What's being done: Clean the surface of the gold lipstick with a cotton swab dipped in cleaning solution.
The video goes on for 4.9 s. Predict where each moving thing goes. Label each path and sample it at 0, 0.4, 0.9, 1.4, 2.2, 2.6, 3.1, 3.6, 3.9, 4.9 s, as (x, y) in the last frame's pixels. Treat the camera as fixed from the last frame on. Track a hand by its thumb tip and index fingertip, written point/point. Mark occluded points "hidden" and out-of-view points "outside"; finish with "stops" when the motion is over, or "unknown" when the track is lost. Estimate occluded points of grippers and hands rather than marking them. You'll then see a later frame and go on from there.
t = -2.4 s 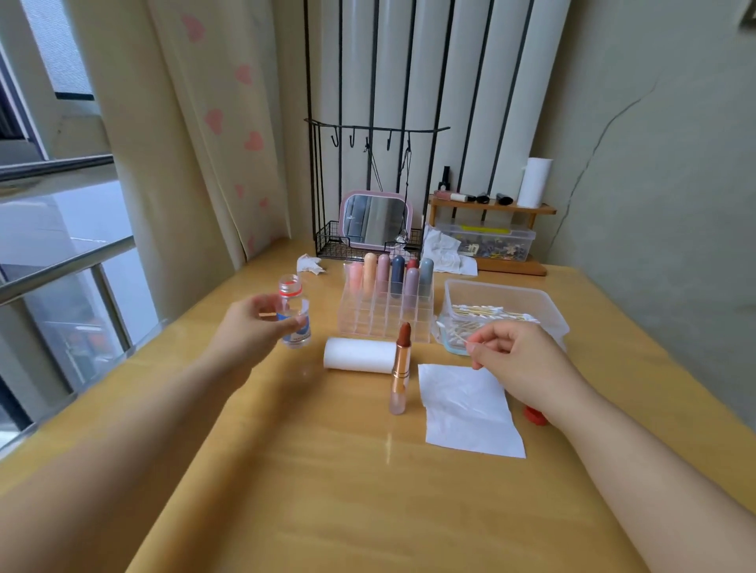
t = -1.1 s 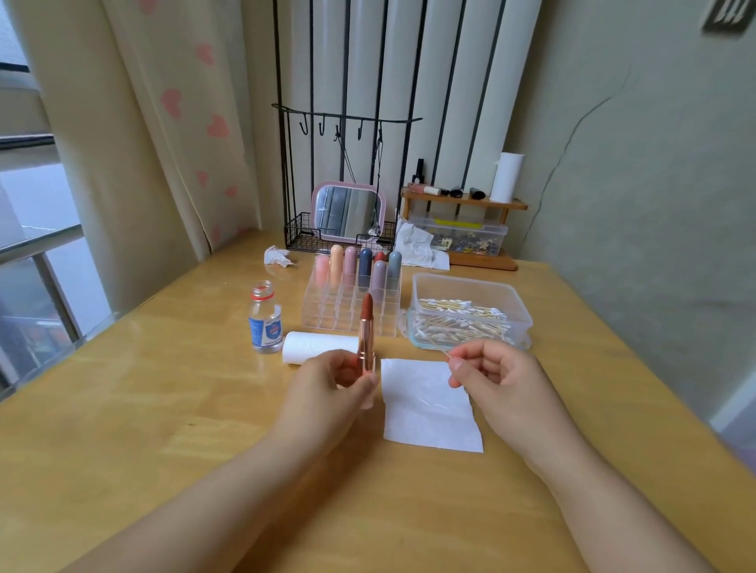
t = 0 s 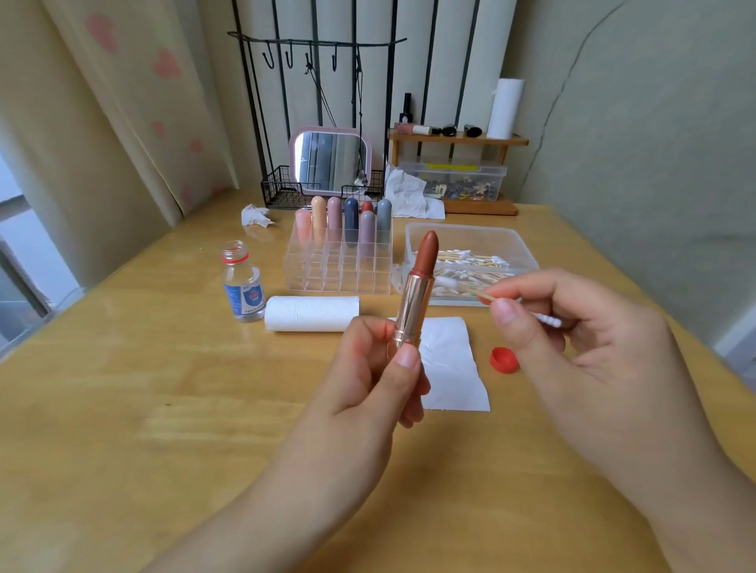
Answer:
gold lipstick: (410, 319) (414, 320) (418, 324) (426, 324) (428, 325) (427, 324) (433, 330) (431, 333) (432, 337) (431, 342)
wooden cotton swab: (496, 302) (504, 301) (508, 301) (512, 295) (517, 296) stops
left hand: (411, 350)/(418, 349) (417, 360)/(424, 352) (426, 356)/(428, 359) (426, 358)/(440, 365) (436, 371)/(456, 362) (434, 371)/(423, 355) (427, 364)/(455, 359) (432, 370)/(430, 366) (427, 368)/(448, 366) (438, 382)/(434, 377)
right hand: (499, 302)/(483, 309) (504, 300)/(488, 308) (499, 306)/(490, 307) (506, 301)/(490, 304) (509, 301)/(495, 304) (511, 299)/(494, 302) (514, 297)/(500, 303) (513, 301)/(500, 304) (526, 297)/(502, 305) (510, 298)/(500, 303)

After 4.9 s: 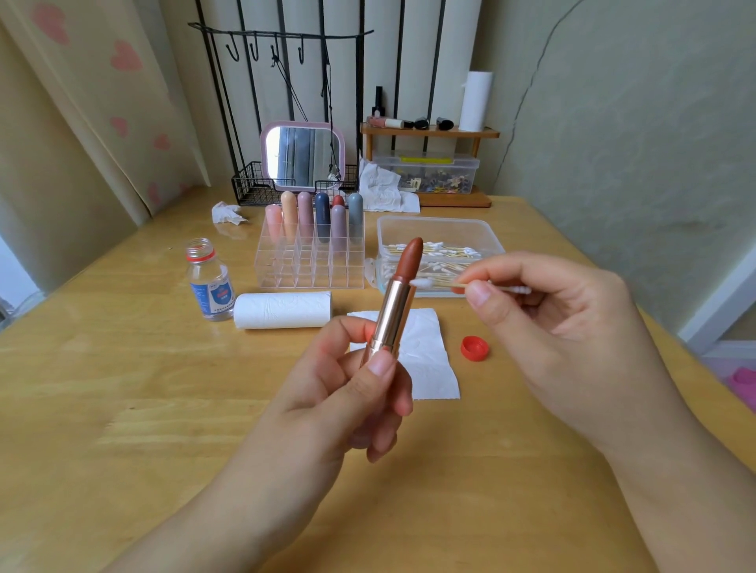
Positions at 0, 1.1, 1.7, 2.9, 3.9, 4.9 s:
left hand: (391, 370)/(390, 366) (398, 381)/(378, 362) (395, 375)/(381, 362) (396, 374)/(398, 368) (373, 351)/(424, 359) (387, 362)/(408, 351)
right hand: (462, 285)/(453, 290) (465, 290)/(450, 297) (467, 291)/(456, 299) (463, 290)/(452, 297) (474, 282)/(463, 291) (478, 287)/(448, 302)

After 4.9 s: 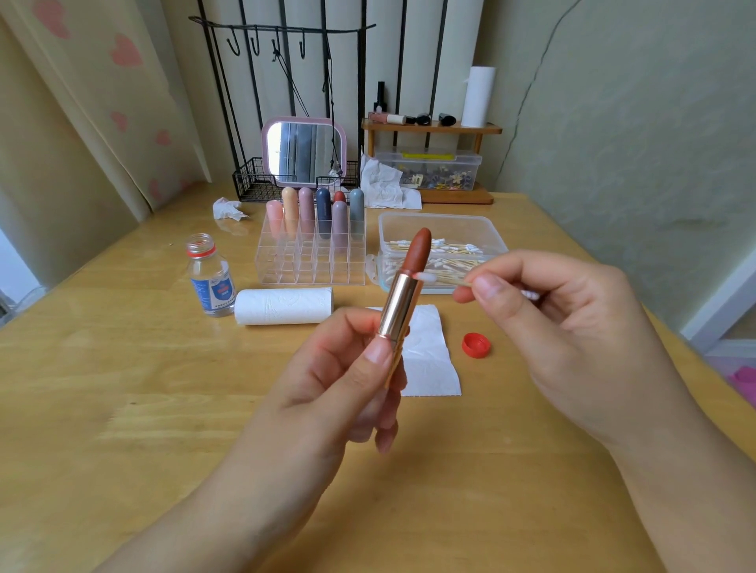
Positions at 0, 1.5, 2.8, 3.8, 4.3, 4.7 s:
gold lipstick: (391, 324) (377, 318) (382, 322) (390, 322) (388, 323) (395, 323)
wooden cotton swab: (476, 286) (453, 291) (465, 305) (472, 304) (467, 312) (471, 311)
left hand: (388, 358)/(410, 347) (372, 340)/(392, 340) (395, 358)/(378, 344) (389, 352)/(398, 343) (406, 368)/(392, 338) (384, 350)/(393, 341)
right hand: (480, 282)/(450, 297) (444, 290)/(437, 295) (456, 307)/(453, 318) (472, 301)/(465, 312) (465, 312)/(457, 326) (466, 307)/(460, 318)

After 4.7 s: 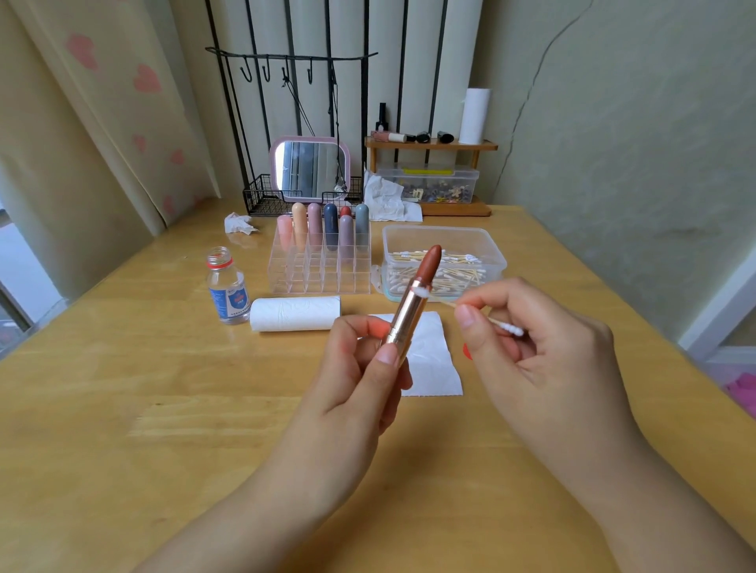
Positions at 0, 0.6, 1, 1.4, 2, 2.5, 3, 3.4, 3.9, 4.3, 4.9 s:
wooden cotton swab: (469, 312) (466, 307) (467, 311) (457, 319) (451, 326) (461, 314) (459, 321) (460, 323) (442, 335) (453, 319) (458, 312)
left hand: (393, 348)/(400, 341) (404, 353)/(422, 348) (404, 357)/(405, 339) (406, 358)/(399, 347) (412, 352)/(403, 317) (415, 361)/(402, 337) (399, 347)/(404, 346) (411, 362)/(397, 346) (411, 361)/(393, 349) (393, 348)/(415, 324) (414, 364)/(408, 334)
right hand: (465, 308)/(459, 319) (468, 303)/(460, 323) (466, 306)/(460, 327) (453, 315)/(452, 336) (447, 320)/(449, 341) (458, 306)/(457, 327) (455, 315)/(454, 336) (458, 313)/(456, 334) (440, 323)/(440, 344) (450, 314)/(448, 330) (455, 311)/(450, 320)

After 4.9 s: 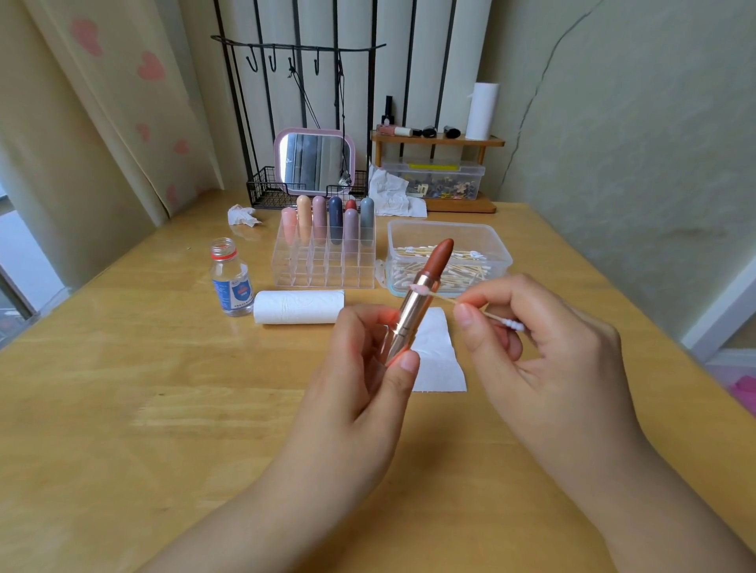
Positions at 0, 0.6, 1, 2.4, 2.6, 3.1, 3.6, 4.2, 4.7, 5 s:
wooden cotton swab: (468, 307) (464, 315) (450, 330) (479, 312) (480, 310) (495, 303) (477, 305) (469, 312) (483, 303) (469, 317)
left hand: (422, 358)/(416, 328) (411, 348)/(419, 326) (424, 358)/(415, 328) (407, 351)/(403, 331) (402, 347)/(401, 331) (384, 323)/(424, 346) (412, 340)/(427, 338) (405, 331)/(441, 339) (398, 332)/(448, 336) (411, 346)/(433, 331)
right hand: (465, 306)/(459, 315) (459, 312)/(460, 324) (445, 323)/(445, 337) (479, 308)/(477, 326) (481, 308)/(475, 326) (494, 298)/(485, 312) (478, 300)/(473, 314) (468, 310)/(461, 323) (484, 298)/(476, 312) (467, 314)/(463, 328)

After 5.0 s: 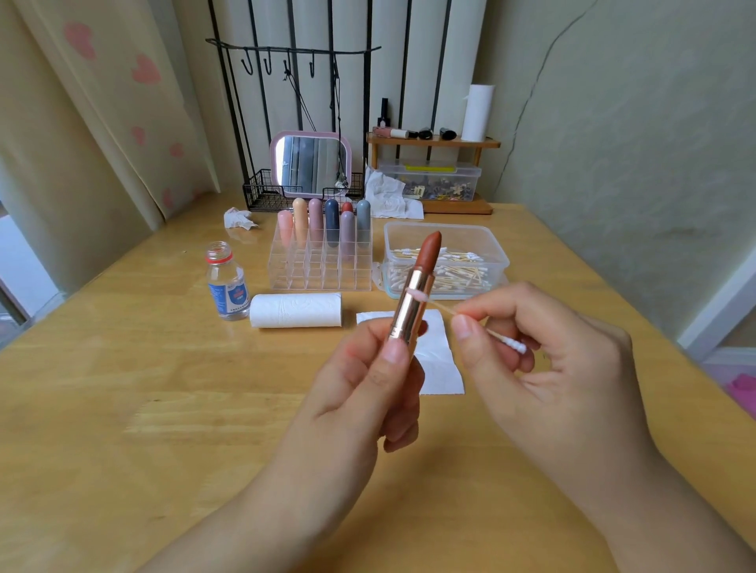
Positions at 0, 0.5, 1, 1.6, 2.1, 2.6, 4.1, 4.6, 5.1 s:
wooden cotton swab: (465, 320) (489, 304) (460, 336) (487, 304) (473, 324) (478, 318) (500, 299) (477, 309) (492, 297)
left hand: (407, 350)/(429, 334) (412, 358)/(422, 351) (412, 359)/(427, 352) (411, 343)/(448, 338) (422, 367)/(418, 348) (416, 360)/(437, 353) (410, 343)/(441, 343) (412, 356)/(426, 363) (412, 358)/(439, 360)
right hand: (463, 318)/(460, 331) (487, 297)/(482, 314) (455, 331)/(454, 349) (487, 298)/(481, 315) (467, 323)/(463, 336) (471, 317)/(467, 331) (494, 296)/(484, 314) (475, 305)/(467, 320) (488, 295)/(483, 310)

